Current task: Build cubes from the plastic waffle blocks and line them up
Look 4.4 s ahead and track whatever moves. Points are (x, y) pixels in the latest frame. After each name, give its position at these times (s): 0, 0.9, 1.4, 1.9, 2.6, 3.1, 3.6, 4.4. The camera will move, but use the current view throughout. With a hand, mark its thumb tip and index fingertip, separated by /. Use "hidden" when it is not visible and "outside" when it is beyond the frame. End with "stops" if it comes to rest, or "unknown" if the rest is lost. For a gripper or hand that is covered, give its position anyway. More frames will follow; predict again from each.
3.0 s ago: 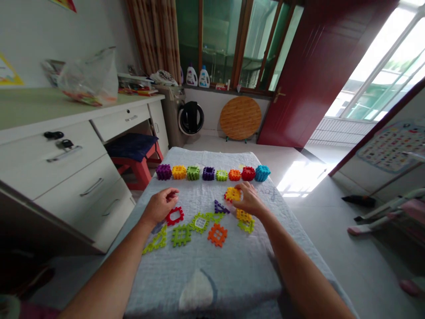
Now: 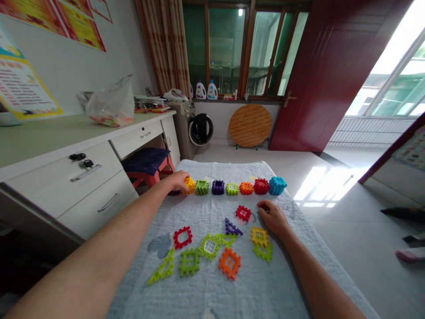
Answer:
yellow square waffle block: (259, 236) (259, 236) (258, 230) (258, 215) (228, 224) (230, 223) (188, 182) (188, 181)
left hand: (186, 191)/(189, 182) (195, 194)/(198, 179) (193, 221)/(196, 213) (192, 224)/(194, 218) (221, 231)/(225, 211) (229, 234)/(230, 221) (184, 189)/(191, 179) (182, 186)/(191, 175)
right hand: (262, 210)/(258, 209) (261, 210)/(259, 210) (258, 237)/(255, 229) (257, 219)/(260, 210) (243, 216)/(244, 203) (257, 210)/(255, 206) (257, 211)/(255, 208) (258, 212)/(255, 209)

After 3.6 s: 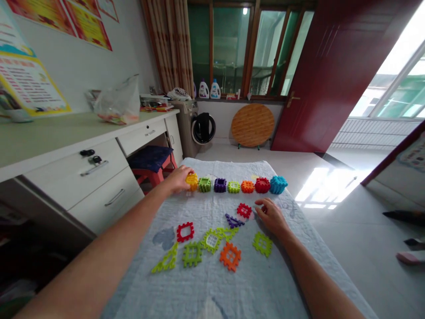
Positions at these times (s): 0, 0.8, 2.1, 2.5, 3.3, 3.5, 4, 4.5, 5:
red waffle block with round hole: (185, 232) (185, 232) (210, 216) (209, 217) (209, 217) (207, 218) (261, 182) hidden hidden
red square waffle block: (244, 210) (244, 210) (249, 211) (250, 211) (209, 214) (207, 214) (262, 178) (262, 180) (263, 182)
left hand: (187, 186)/(194, 176) (186, 183)/(194, 173) (209, 224)/(213, 218) (194, 217)/(196, 209) (190, 210)/(191, 208) (190, 211)/(191, 208) (192, 212)/(192, 209) stops
right hand: (258, 209)/(256, 206) (259, 210)/(256, 207) (249, 217)/(248, 204) (249, 216)/(248, 207) (209, 226)/(205, 206) (208, 226)/(203, 206) (263, 185)/(258, 169) (269, 186)/(257, 173) (252, 210)/(245, 202)

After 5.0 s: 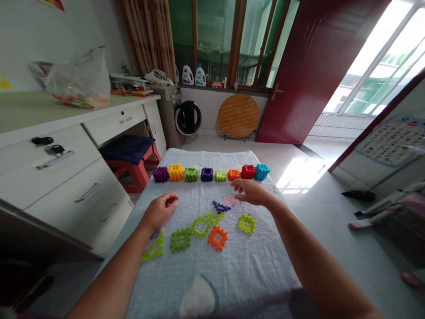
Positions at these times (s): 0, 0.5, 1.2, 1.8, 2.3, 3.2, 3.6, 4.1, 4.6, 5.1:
orange square waffle block: (218, 237) (218, 235) (235, 196) (233, 172) stops
purple triangle waffle block: (220, 207) (220, 207) (220, 207) (220, 207) (220, 207) (224, 206) (225, 200) (218, 180) (212, 166) (207, 169)
right hand: (237, 196)/(231, 189) (217, 250)/(217, 229) (235, 204)/(232, 195) (238, 176)/(233, 172) (234, 200)/(233, 197) (229, 213)/(220, 202) (230, 203)/(227, 202) (218, 186)/(219, 184) (213, 173)/(218, 171) (211, 173)/(213, 172)

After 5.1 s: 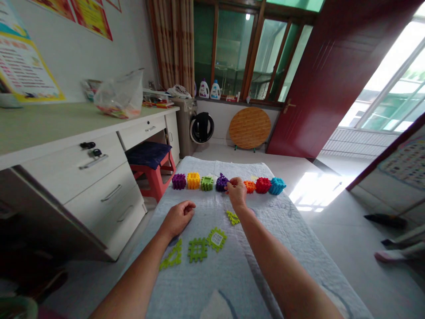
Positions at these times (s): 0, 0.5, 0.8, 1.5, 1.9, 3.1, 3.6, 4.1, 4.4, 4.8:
lime triangle waffle block: (232, 218) (232, 218) (232, 218) (239, 215) (239, 214) (242, 210) stops
lime triangle waffle block: (173, 256) (173, 256) (173, 256) (173, 256) (173, 256) (194, 223) (212, 215) stops
lime square waffle block: (263, 242) (263, 242) (263, 242) (263, 242) (263, 242) (263, 242) (263, 242) (250, 227) (246, 230) (234, 231)
left hand: (193, 212)/(195, 209) (194, 211)/(195, 208) (195, 212)/(195, 209) (195, 213)/(195, 209) (195, 213)/(195, 209) (194, 234)/(199, 221) (207, 213)/(207, 203) (198, 208)/(199, 203) stops
right hand: (228, 183)/(229, 182) (227, 188)/(229, 189) (235, 195)/(233, 194) (241, 215)/(239, 217) (244, 213)/(240, 206) (245, 213)/(244, 205) (256, 220)/(257, 218) (255, 227)/(246, 224) (245, 234)/(243, 222) (234, 242)/(227, 226)

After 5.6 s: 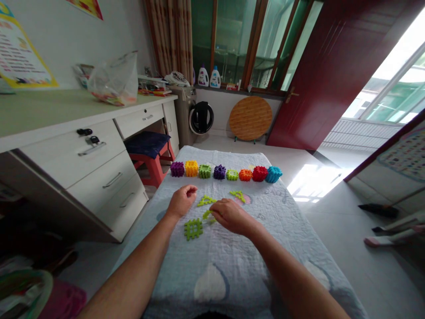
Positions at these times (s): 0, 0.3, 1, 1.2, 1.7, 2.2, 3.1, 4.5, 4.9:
lime triangle waffle block: (238, 195) (238, 195) (238, 195) (238, 195) (238, 195) (238, 195) (235, 194) (213, 198) (213, 197)
lime square waffle block: (209, 214) (214, 216) (231, 214) (230, 214) (236, 184) (232, 170) stops
lime waffle block with white grid: (212, 219) (214, 219) (231, 216) (230, 217) (236, 187) (231, 173) hidden hidden hidden
left hand: (196, 194)/(197, 190) (196, 194)/(197, 191) (196, 194)/(198, 191) (196, 194)/(197, 191) (196, 194)/(198, 191) (196, 193)/(198, 191) (200, 197)/(201, 192) (205, 204)/(204, 206) (206, 202)/(204, 203)
right hand: (212, 214)/(209, 216) (214, 211)/(211, 203) (233, 224)/(226, 208) (232, 226)/(225, 208) (236, 193)/(234, 179) (233, 177)/(232, 168) (239, 199)/(238, 191) (219, 201)/(218, 201) (221, 201)/(218, 198)

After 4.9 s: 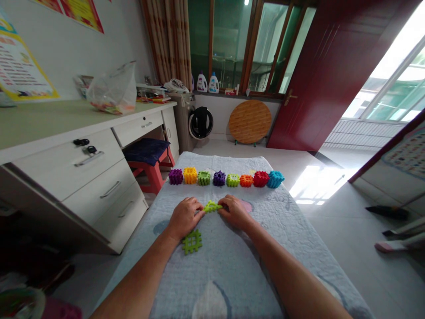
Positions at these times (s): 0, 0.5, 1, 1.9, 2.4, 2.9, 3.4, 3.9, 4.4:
lime triangle waffle block: (212, 206) (215, 204) (215, 205) (234, 175) stops
lime triangle waffle block: (211, 208) (213, 205) (214, 207) (233, 177) stops
green square waffle block: (192, 242) (192, 242) (192, 242) (192, 242) (192, 242) (200, 227) (209, 221) (218, 208) (215, 210)
left hand: (205, 212)/(203, 213) (206, 209)/(205, 210) (206, 209)/(206, 209) (200, 205)/(203, 201) (198, 204)/(201, 200) (196, 199)/(190, 207) (192, 201)/(194, 196) stops
right hand: (221, 210)/(218, 207) (223, 207)/(221, 206) (224, 209)/(223, 209) (238, 180)/(239, 183) (228, 191)/(228, 190) (203, 238)/(198, 220) (213, 218)/(216, 213) (216, 209)/(217, 207) (216, 217)/(214, 202)

